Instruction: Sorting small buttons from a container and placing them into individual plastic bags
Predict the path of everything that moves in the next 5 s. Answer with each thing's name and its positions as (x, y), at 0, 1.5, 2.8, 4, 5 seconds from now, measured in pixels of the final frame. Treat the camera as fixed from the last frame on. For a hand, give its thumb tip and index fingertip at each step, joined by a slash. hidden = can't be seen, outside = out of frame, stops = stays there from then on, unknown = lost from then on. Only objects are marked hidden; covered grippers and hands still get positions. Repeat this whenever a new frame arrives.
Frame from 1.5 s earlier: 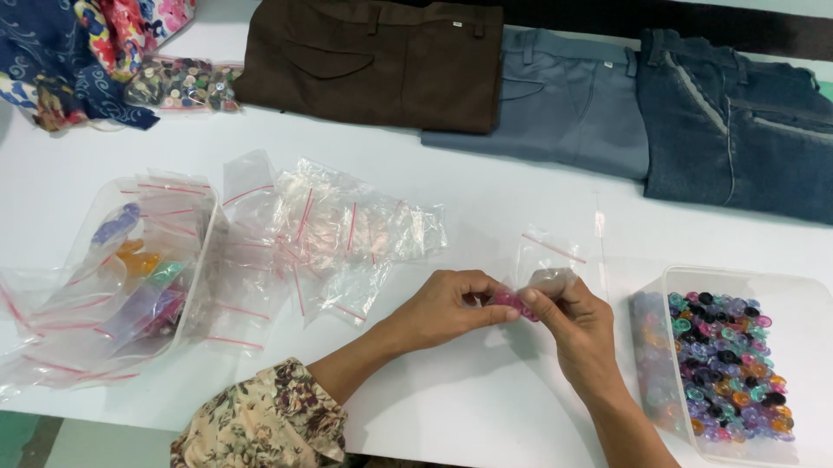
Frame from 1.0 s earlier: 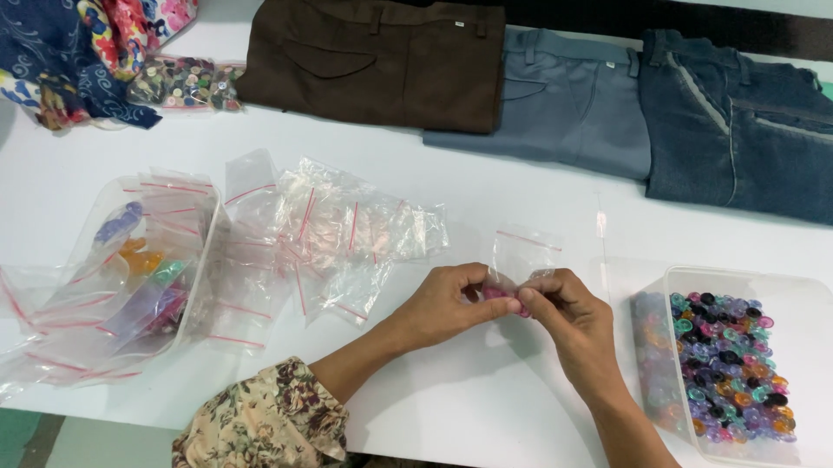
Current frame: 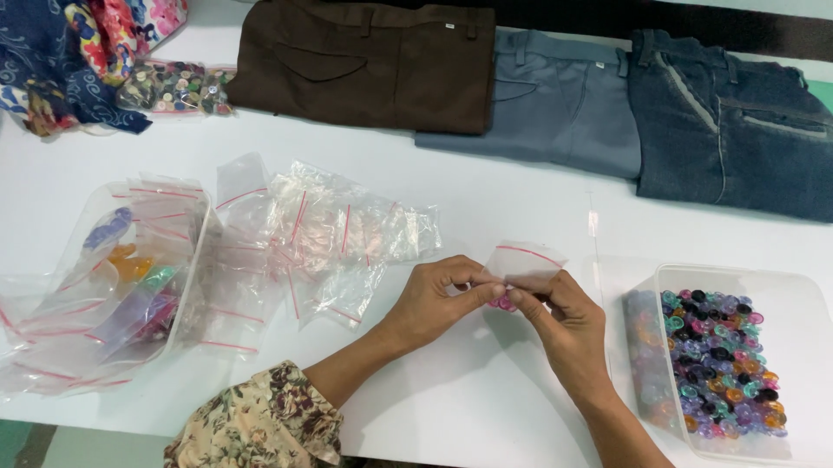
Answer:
small zip bag of pink buttons: (518, 276) (498, 288) (379, 318) (101, 282) (153, 230)
left hand: (501, 291)/(503, 288) (505, 299)/(508, 276) (340, 308)/(348, 303) (6, 351)/(13, 313) (137, 253)/(136, 215)
right hand: (513, 295)/(508, 285) (521, 298)/(518, 295) (448, 296)/(445, 288) (63, 309)/(56, 292) (560, 435)/(512, 382)

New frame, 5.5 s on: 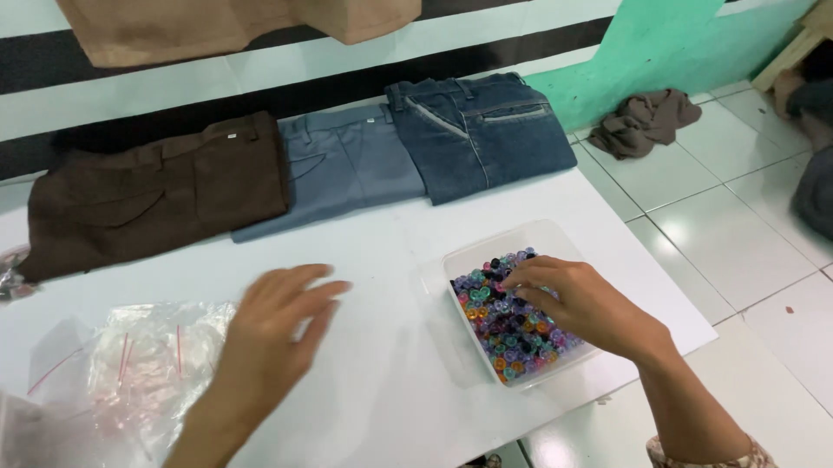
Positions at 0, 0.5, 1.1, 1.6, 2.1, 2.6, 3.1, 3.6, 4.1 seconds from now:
translucent purple button: hidden hidden (437, 297) (364, 319) (354, 332) (345, 343) stops
left hand: (330, 309)/(340, 290) (495, 304)/(488, 298) (437, 301)/(435, 293) (360, 323)/(362, 323) (353, 338)/(348, 329) (476, 327)/(478, 327) (477, 312)/(481, 318) (417, 332)/(414, 327) (325, 378)/(337, 384)
right hand: (521, 293)/(501, 289) (514, 307)/(507, 296) (512, 306)/(511, 299) (435, 341)/(428, 330) (376, 348)/(365, 339) (526, 291)/(522, 280) (523, 303)/(521, 294) (509, 285)/(509, 275) (377, 380)/(370, 368)

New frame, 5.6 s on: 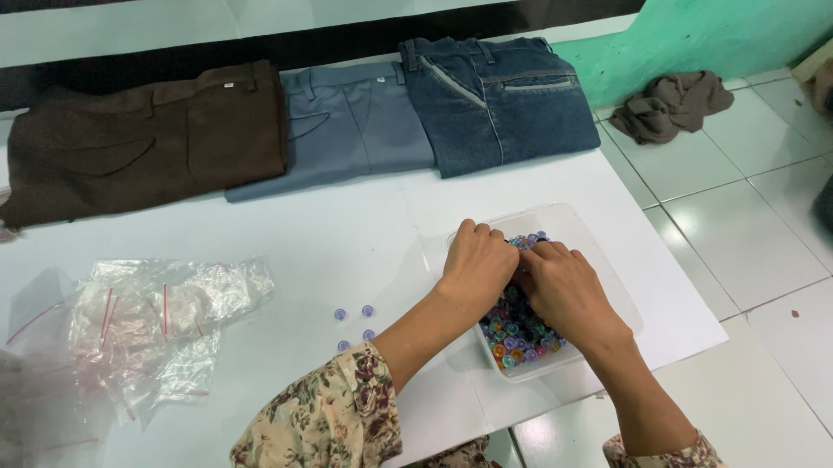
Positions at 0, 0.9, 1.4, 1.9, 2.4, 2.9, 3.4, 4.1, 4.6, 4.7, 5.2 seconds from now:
translucent purple button: hidden (344, 358) (352, 374) hidden hidden hidden hidden (347, 378) stops
translucent purple button: hidden (498, 267) (376, 362) stops
translucent purple button: hidden hidden hidden hidden hidden hidden (410, 334) (356, 405) hidden hidden hidden
left hand: (488, 262)/(490, 265) (346, 362)/(339, 354) (355, 377)/(336, 372) (415, 325)/(414, 315) (519, 286)/(514, 290) (525, 289)/(515, 292) (409, 341)/(403, 337) (355, 411)/(347, 395) (462, 343)/(469, 345) (484, 320)/(495, 329) (510, 294)/(506, 307)
right hand: (524, 280)/(523, 269) (494, 290)/(490, 265) (374, 370)/(367, 353) (463, 358)/(453, 335) (543, 277)/(531, 269) (540, 269)/(532, 261) (523, 279)/(513, 266) (371, 402)/(359, 390) (529, 326)/(526, 311) (542, 311)/(538, 301) (544, 317)/(538, 300)

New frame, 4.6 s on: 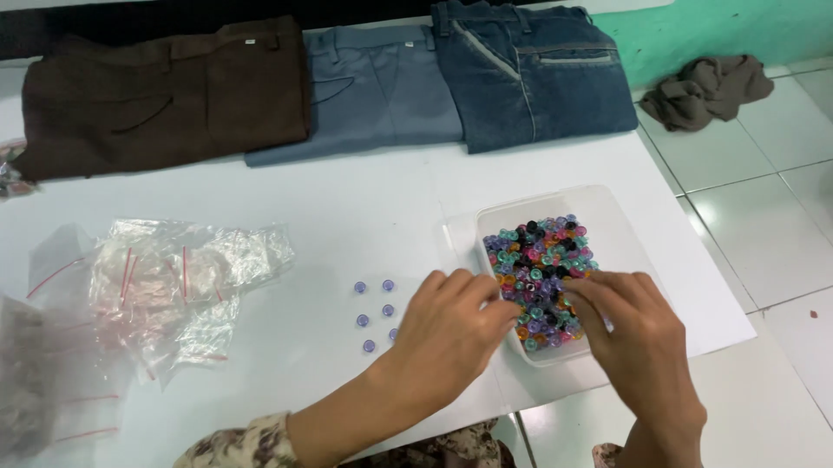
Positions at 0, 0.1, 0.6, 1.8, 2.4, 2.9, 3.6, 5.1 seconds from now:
small clear zip bag with red seal: hidden hidden hidden hidden (219, 246) (210, 251) (276, 223) (293, 267)
left hand: (494, 316)/(501, 319) (515, 295)/(526, 305) (540, 271)/(536, 284) (358, 269)/(356, 269) (212, 217)/(216, 205) (179, 208)/(182, 194) (274, 225)/(281, 214) (324, 298)/(326, 236)
right hand: (564, 303)/(562, 287) (576, 289)/(572, 279) (574, 296)/(569, 279) (383, 268)/(383, 259) (272, 274)/(267, 254) (257, 264)/(261, 259) (324, 236)/(315, 233) (304, 277)/(313, 280)

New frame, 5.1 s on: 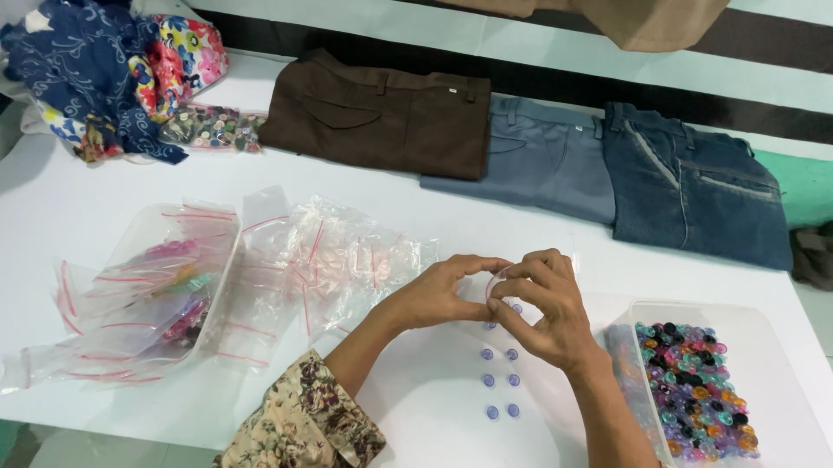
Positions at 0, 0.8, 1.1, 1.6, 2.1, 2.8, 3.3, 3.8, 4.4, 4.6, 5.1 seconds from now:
small clear zip bag with red seal: (487, 286) (470, 269) (471, 271) (473, 272) (467, 265) (471, 271) (475, 279) (469, 266) (463, 255) (471, 265) (476, 279)
translucent purple button: (488, 325) (488, 325) (488, 325) (488, 325) (488, 325) (521, 275) hidden hidden hidden hidden hidden
translucent purple button: (487, 354) (487, 354) (487, 354) (487, 354) (487, 354) (487, 354) (487, 354) (487, 354) (504, 309) (510, 293) (510, 279)
translucent purple button: hidden (507, 300) (517, 264) hidden hidden hidden hidden hidden hidden hidden hidden
left hand: (500, 321)/(508, 269) (492, 295)/(492, 250) (495, 299)/(493, 254) (495, 302)/(492, 257) (489, 293)/(487, 246) (494, 300)/(493, 255) (499, 308)/(497, 262) (491, 293)/(489, 246) (486, 283)/(483, 240) (493, 294)/(491, 250) (498, 309)/(497, 264)
right hand: (488, 297)/(494, 302) (509, 309)/(501, 296) (515, 275)/(514, 257) (508, 277)/(506, 259) (513, 314)/(518, 293) (518, 291)/(517, 269) (513, 287)/(510, 267) (516, 300)/(513, 287) (485, 342)/(474, 337) (509, 305)/(503, 285) (514, 289)/(509, 268)

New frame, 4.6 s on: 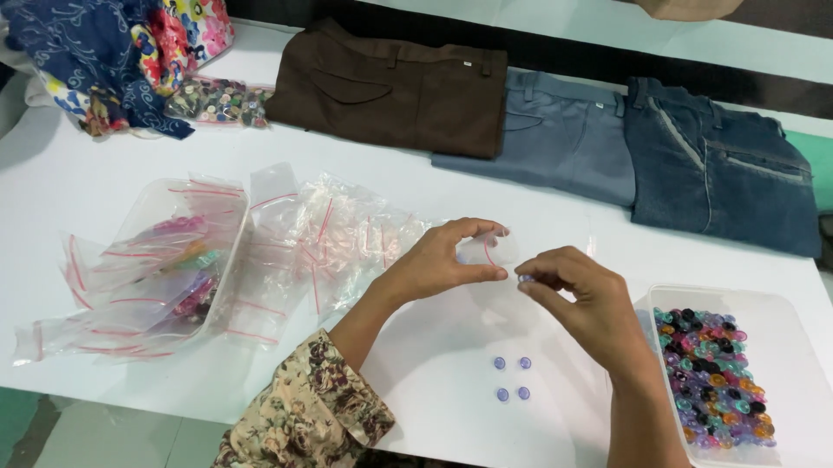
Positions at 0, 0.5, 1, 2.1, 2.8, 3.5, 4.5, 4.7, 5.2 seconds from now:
small clear zip bag with red seal: (484, 250) (489, 264) (488, 264) (490, 262) (494, 270) (496, 266) (495, 271) (495, 272) (492, 261)
translucent purple button: (500, 363) (500, 363) (500, 363) (542, 280) hidden hidden hidden hidden hidden
left hand: (507, 280)/(505, 233) (511, 295)/(511, 248) (511, 294)/(509, 247) (510, 285)/(514, 247) (516, 301)/(515, 255) (513, 291)/(519, 254) (515, 296)/(521, 258) (516, 297)/(520, 258) (501, 243)/(523, 237)
right hand: (523, 291)/(517, 271) (529, 274)/(524, 253) (529, 272)/(527, 250) (541, 292)/(534, 274) (530, 275)/(526, 255) (506, 410)/(499, 388) (532, 282)/(530, 263) (534, 274)/(532, 257) (535, 266)/(536, 248)

